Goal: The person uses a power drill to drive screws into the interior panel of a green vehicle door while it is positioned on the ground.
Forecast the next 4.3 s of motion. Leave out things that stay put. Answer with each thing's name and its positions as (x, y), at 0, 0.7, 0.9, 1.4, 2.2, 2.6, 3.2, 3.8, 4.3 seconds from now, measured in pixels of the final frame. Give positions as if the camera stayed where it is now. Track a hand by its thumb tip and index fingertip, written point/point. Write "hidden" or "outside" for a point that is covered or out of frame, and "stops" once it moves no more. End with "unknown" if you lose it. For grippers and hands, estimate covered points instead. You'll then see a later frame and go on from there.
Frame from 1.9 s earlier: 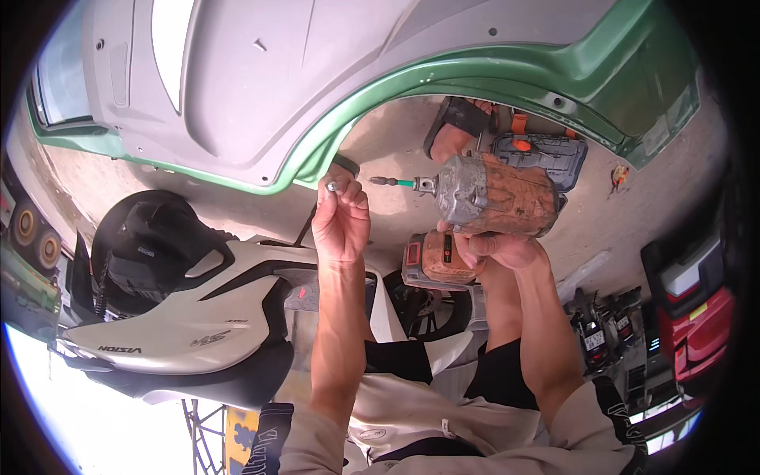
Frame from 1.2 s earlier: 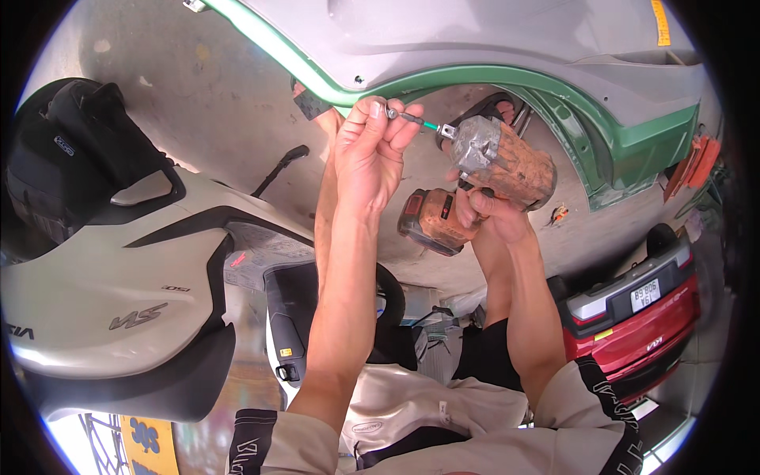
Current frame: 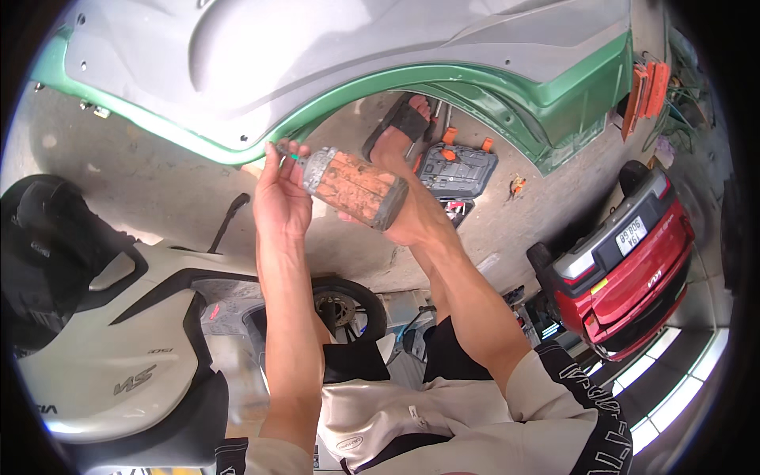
orange cordless impact driver: (354, 189) (320, 197) (307, 187) (294, 179) (298, 183) (292, 182) (291, 181) (293, 176) (294, 173)
green screwdriver bit with socket adapter: (294, 157) (265, 156) (256, 153) hidden hidden hidden hidden hidden hidden
small silver screw: (277, 146) (252, 142) (258, 137) (260, 137) (269, 134) (272, 132) (262, 134) stops
left hand: (265, 147)/(278, 139) (251, 152)/(262, 147) (257, 147)/(268, 139) (257, 146)/(270, 144) (264, 143)/(282, 136) (267, 144)/(279, 135) stops
right hand: (354, 215)/(343, 169) (314, 224)/(314, 188) (311, 215)/(309, 184) (310, 208)/(305, 179) (310, 211)/(303, 169) (300, 210)/(297, 169) (300, 209)/(301, 170) (301, 203)/(301, 170) (303, 200)/(311, 172)

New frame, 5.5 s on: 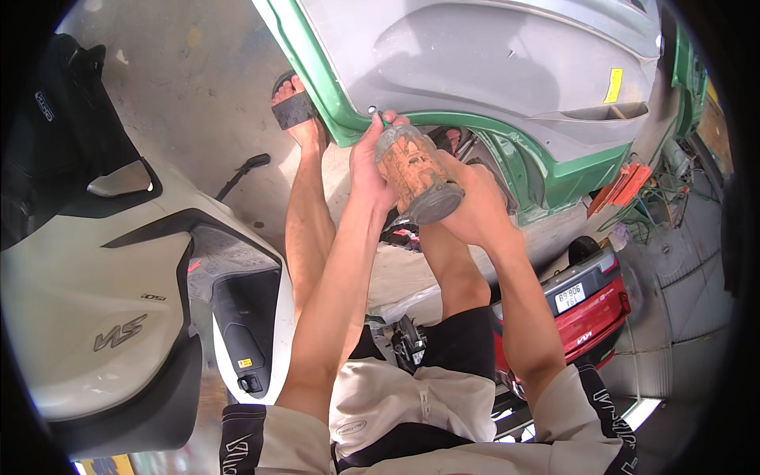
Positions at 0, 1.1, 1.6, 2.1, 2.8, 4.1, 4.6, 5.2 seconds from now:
orange cordless impact driver: (417, 173) (527, 234) (541, 256) (481, 287) (491, 282) (551, 214) (548, 184) (548, 178)
green screwdriver bit with socket adapter: (385, 121) (551, 211) (564, 240) (478, 304) (482, 276) (542, 175) (541, 151) hidden
small silver screw: hidden hidden hidden hidden hidden (535, 159) (523, 137) (524, 138)
left hand: (373, 117)/(388, 121) (552, 200)/(548, 198) (569, 240)/(564, 229) (452, 179)/(451, 172) (477, 212)/(472, 208) (540, 157)/(540, 161) (527, 141)/(526, 141) (526, 144)/(524, 143)
right hand: (429, 199)/(430, 169) (526, 250)/(527, 225) (542, 269)/(537, 254) (480, 302)/(479, 285) (491, 297)/(483, 268) (537, 218)/(538, 207) (546, 201)/(546, 191) (548, 197)/(546, 191)

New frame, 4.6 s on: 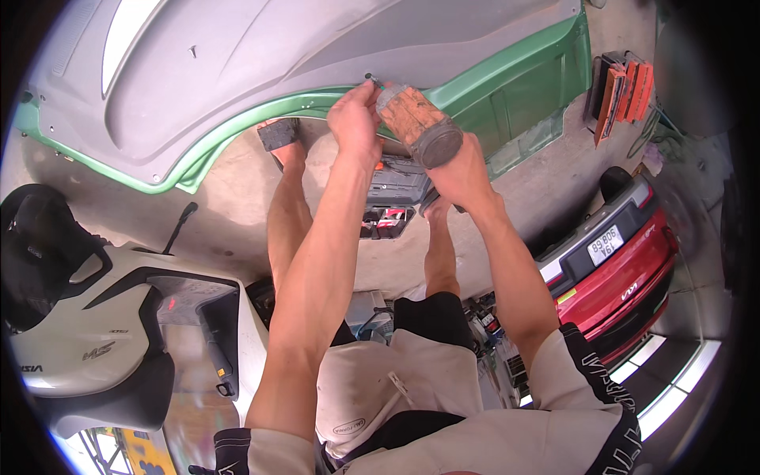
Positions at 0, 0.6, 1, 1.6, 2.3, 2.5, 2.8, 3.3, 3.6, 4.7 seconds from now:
orange cordless impact driver: (418, 125) (414, 117) (413, 119) (412, 117) (408, 121) (408, 121) (414, 127) (403, 117) (406, 113) (420, 97)
left hand: (367, 82)/(376, 82) (369, 86)/(375, 85) (449, 119)/(428, 95) (446, 109)/(425, 96) (439, 110)/(419, 95) (438, 111)/(418, 94) unknown
right hand: (422, 151)/(423, 135) (418, 144)/(424, 136) (416, 148)/(420, 138) (414, 156)/(420, 147) (412, 154)/(417, 140) (412, 150)/(416, 138) (412, 148)/(415, 135) (409, 149)/(416, 137) (407, 148)/(412, 125) (416, 126)/(416, 109)

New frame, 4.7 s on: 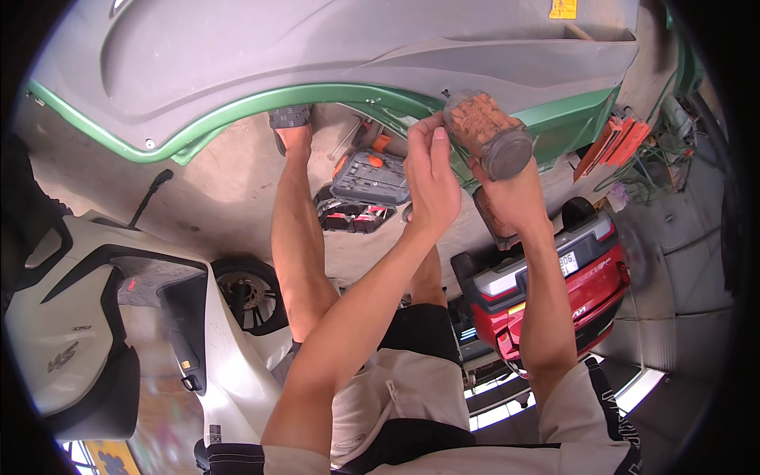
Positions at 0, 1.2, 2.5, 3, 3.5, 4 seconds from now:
orange cordless impact driver: (487, 134) (490, 148) (440, 147) (444, 142) (466, 210) (444, 244)
green screwdriver bit with socket adapter: hidden (450, 104) hidden hidden (419, 83) (409, 55)
left hand: (442, 133)/(442, 120) (441, 109)/(442, 99) (431, 110)/(428, 88) (431, 115)/(433, 97) (409, 85)/(397, 80) (407, 60)/(397, 40)
right hand: (477, 162)/(477, 142) (476, 175)/(471, 149) (452, 178)/(456, 159) (453, 174)/(459, 162) (452, 228)/(445, 211) (437, 260)/(425, 248)

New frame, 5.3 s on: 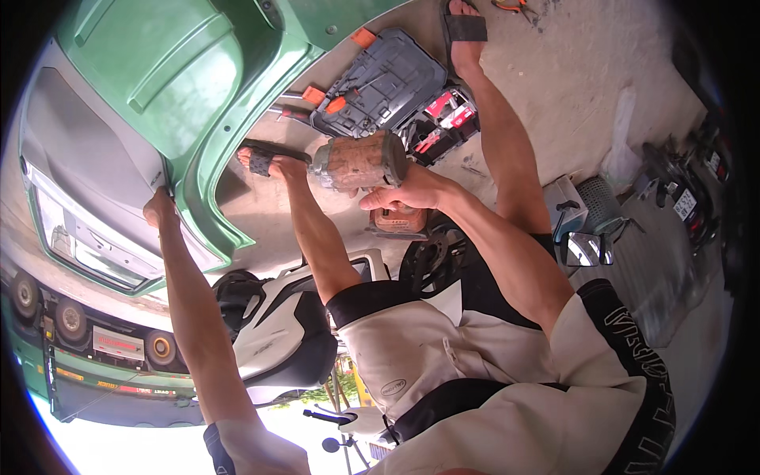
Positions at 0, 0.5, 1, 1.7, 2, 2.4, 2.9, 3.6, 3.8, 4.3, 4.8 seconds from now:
orange cordless impact driver: (360, 164) (352, 174) (350, 172) (350, 176) (350, 176) (352, 174) (371, 175) (366, 187) (384, 150) (410, 125) (399, 148)
green screwdriver bit with socket adapter: hidden hidden hidden hidden hidden hidden hidden (170, 163) (289, 131) (337, 121) (348, 152)
left hand: (163, 187)/(170, 197) (159, 186)/(159, 199) (155, 187)/(158, 201) (160, 188)/(164, 195) (155, 191)/(160, 195) (158, 194)/(164, 205) (134, 207)/(147, 201) (159, 165)/(162, 160) (271, 130)/(276, 116) (311, 119)/(318, 116) (355, 164)/(341, 151)
right hand: (363, 210)/(360, 196) (363, 215)/(362, 197) (362, 212)/(359, 190) (367, 214)/(362, 190) (365, 213)/(360, 188) (366, 212)/(364, 188) (374, 207)/(366, 170) (369, 209)/(362, 181) (375, 188)/(367, 157) (401, 159)/(377, 146) (415, 166)/(383, 174)

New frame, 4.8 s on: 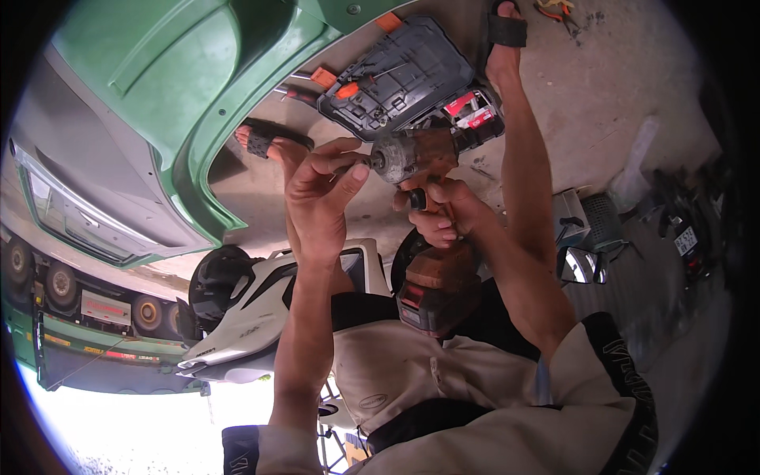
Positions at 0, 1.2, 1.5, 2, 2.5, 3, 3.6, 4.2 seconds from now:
orange cordless impact driver: (418, 160) (459, 146) (314, 160) (217, 189) (180, 200) (202, 185) (382, 199) (413, 211)
green screwdriver bit with socket adapter: (360, 162) (363, 148) (252, 156) (198, 171) (168, 182) (188, 182) (342, 210) (339, 247)
small silver screw: hidden (327, 119) (215, 171) (173, 185) (168, 170) (173, 192) (278, 234) (124, 127)
left hand: (367, 177)/(351, 160) (318, 129)/(326, 118) (209, 183)/(213, 169) (173, 193)/(177, 179) (168, 178)/(174, 169) (169, 192)/(171, 190) (263, 218)/(262, 220) (127, 137)/(124, 143)
right hand: (433, 184)/(396, 187) (459, 217)/(432, 189) (306, 223)/(311, 181) (230, 229)/(242, 198) (199, 226)/(195, 203) (209, 221)/(223, 203) (389, 239)/(367, 241) (423, 260)/(410, 256)

